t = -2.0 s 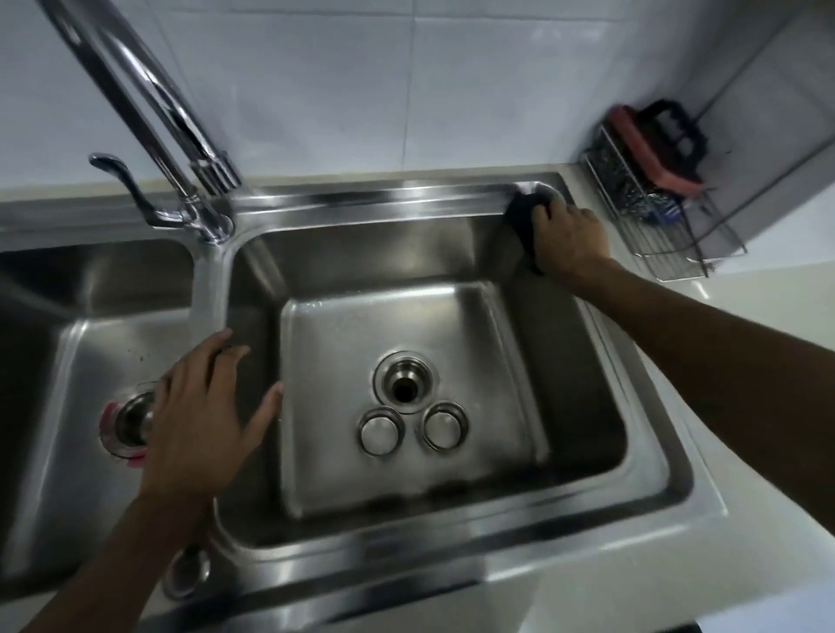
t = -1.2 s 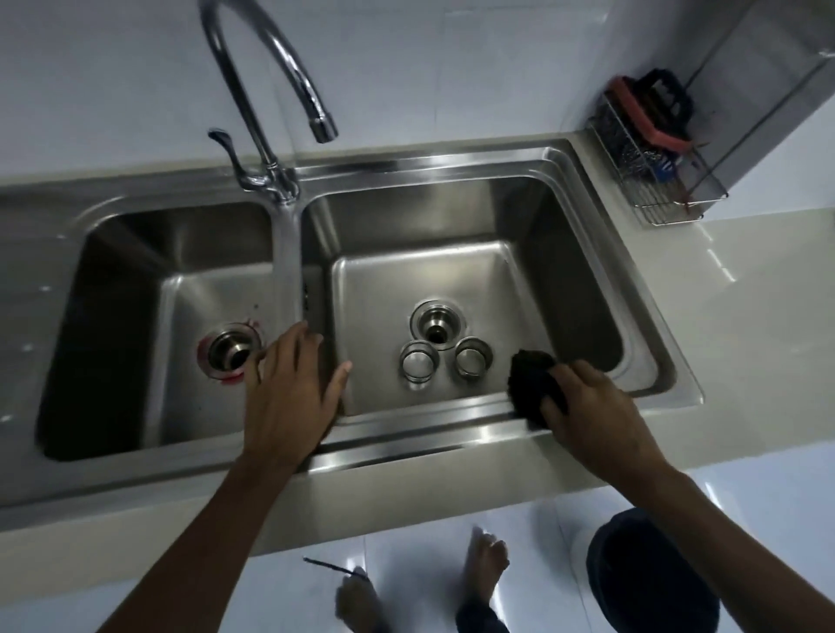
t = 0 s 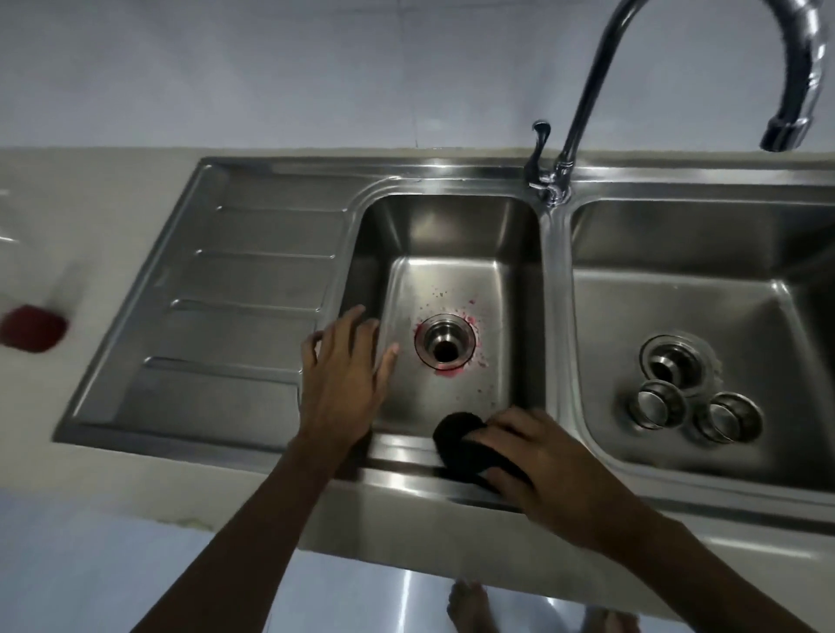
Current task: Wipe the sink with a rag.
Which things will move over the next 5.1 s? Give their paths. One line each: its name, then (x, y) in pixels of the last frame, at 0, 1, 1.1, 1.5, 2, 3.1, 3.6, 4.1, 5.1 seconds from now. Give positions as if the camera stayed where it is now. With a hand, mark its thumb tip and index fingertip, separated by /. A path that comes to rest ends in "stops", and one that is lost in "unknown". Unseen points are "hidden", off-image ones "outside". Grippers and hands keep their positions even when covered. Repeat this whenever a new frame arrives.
black rag: (466, 446) (381, 372) (391, 321) (469, 285) (417, 388) (387, 402) (476, 443) (470, 413) (459, 362)
left hand: (390, 345)/(369, 327) (308, 302)/(300, 290) (309, 304)/(300, 292) (311, 304)/(301, 293) (308, 303)/(300, 293) (308, 304)/(299, 295) (308, 305)/(298, 295) (314, 306)/(299, 293) (322, 306)/(302, 293)
right hand: (484, 470)/(467, 435) (387, 396)/(385, 374) (398, 343)/(398, 320) (470, 305)/(475, 267) (438, 408)/(418, 372) (412, 404)/(386, 387) (482, 426)/(469, 431) (487, 272)/(483, 272) (449, 349)/(447, 346)

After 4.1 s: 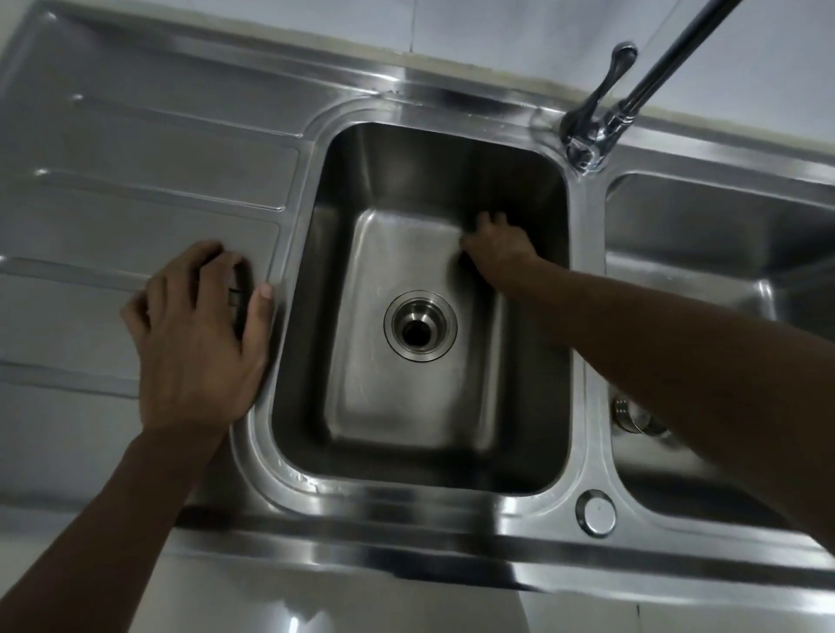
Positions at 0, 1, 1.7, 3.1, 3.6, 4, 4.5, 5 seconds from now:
black rag: (451, 419) (437, 353) (344, 427) (355, 434) (386, 259) (394, 273) (362, 336) (451, 281)
left hand: (254, 290)/(228, 263) (268, 291)/(233, 264) stops
right hand: (481, 244)/(472, 241) (426, 337)/(421, 331) (353, 424)/(338, 401) (349, 402)/(352, 393) (435, 244)/(413, 210) (357, 294)/(376, 250) (355, 357)/(354, 306) (450, 304)/(467, 256)

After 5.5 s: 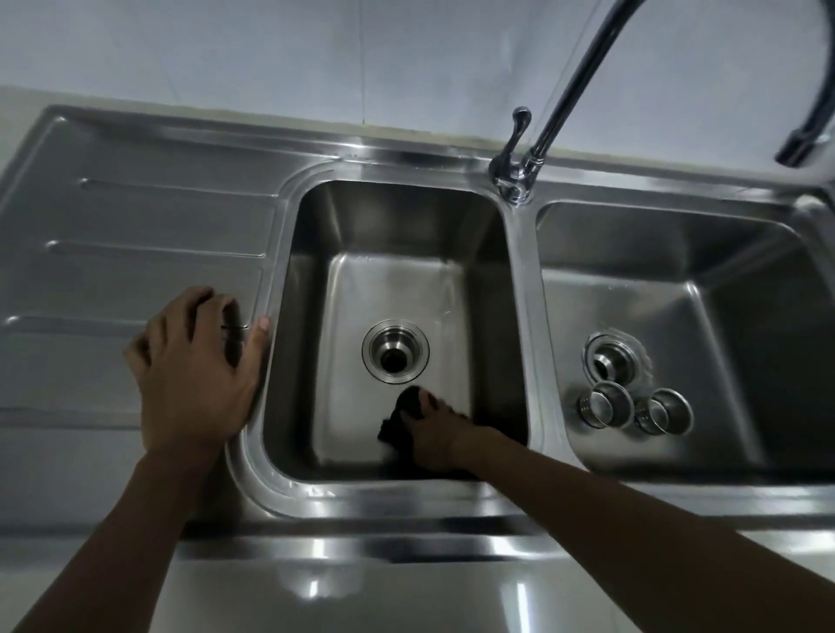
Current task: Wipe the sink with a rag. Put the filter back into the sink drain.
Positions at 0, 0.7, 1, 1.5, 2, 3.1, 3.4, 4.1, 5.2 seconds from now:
black rag: (404, 424) (422, 453) (466, 435) (831, 403) outside outside stops
metal drain filter cup: (665, 412) (665, 412) (665, 412) (665, 412) (665, 412) (665, 412) (665, 412) (631, 361) (611, 367)
left hand: (255, 324)/(226, 307) (307, 357)/(257, 336) (443, 401)/(393, 360) outside/(833, 370) outside (807, 444)/(745, 376) (739, 422)/(670, 362) (653, 374)/(640, 333) (615, 371)/(605, 346)
right hand: (413, 446)/(408, 408) (410, 465)/(425, 472) (483, 423)/(474, 434) outside outside (824, 437)/(802, 383) (700, 437)/(683, 378) (652, 380)/(653, 333) (660, 408)/(638, 351)

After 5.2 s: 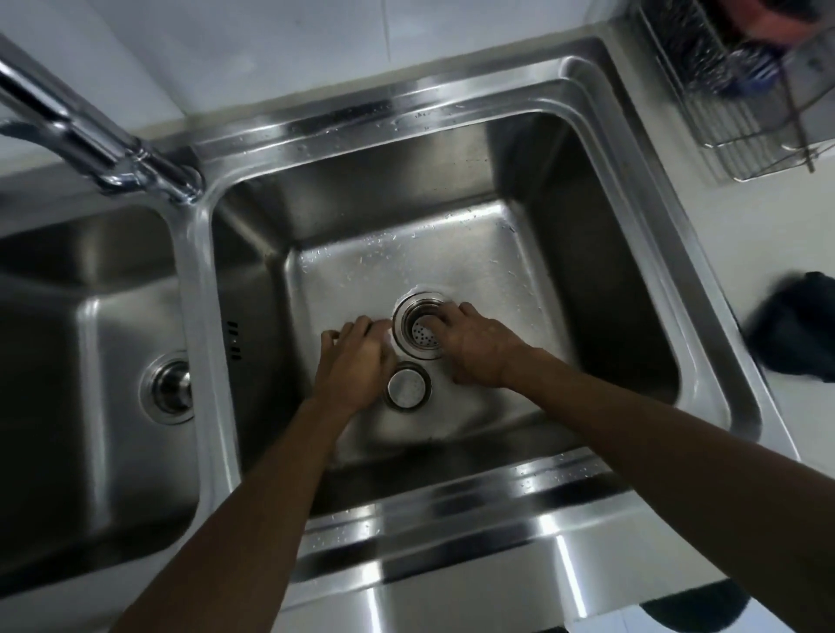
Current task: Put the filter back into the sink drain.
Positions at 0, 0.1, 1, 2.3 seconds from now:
metal drain filter cup: (407, 386) (407, 386) (391, 359) (161, 391)
left hand: (394, 348)/(389, 318) (399, 385)/(390, 337) (394, 395)/(376, 315) (166, 412)/(143, 362)
right hand: (456, 372)/(424, 314) (450, 395)/(418, 331) (409, 400)/(390, 323) (165, 396)/(158, 359)

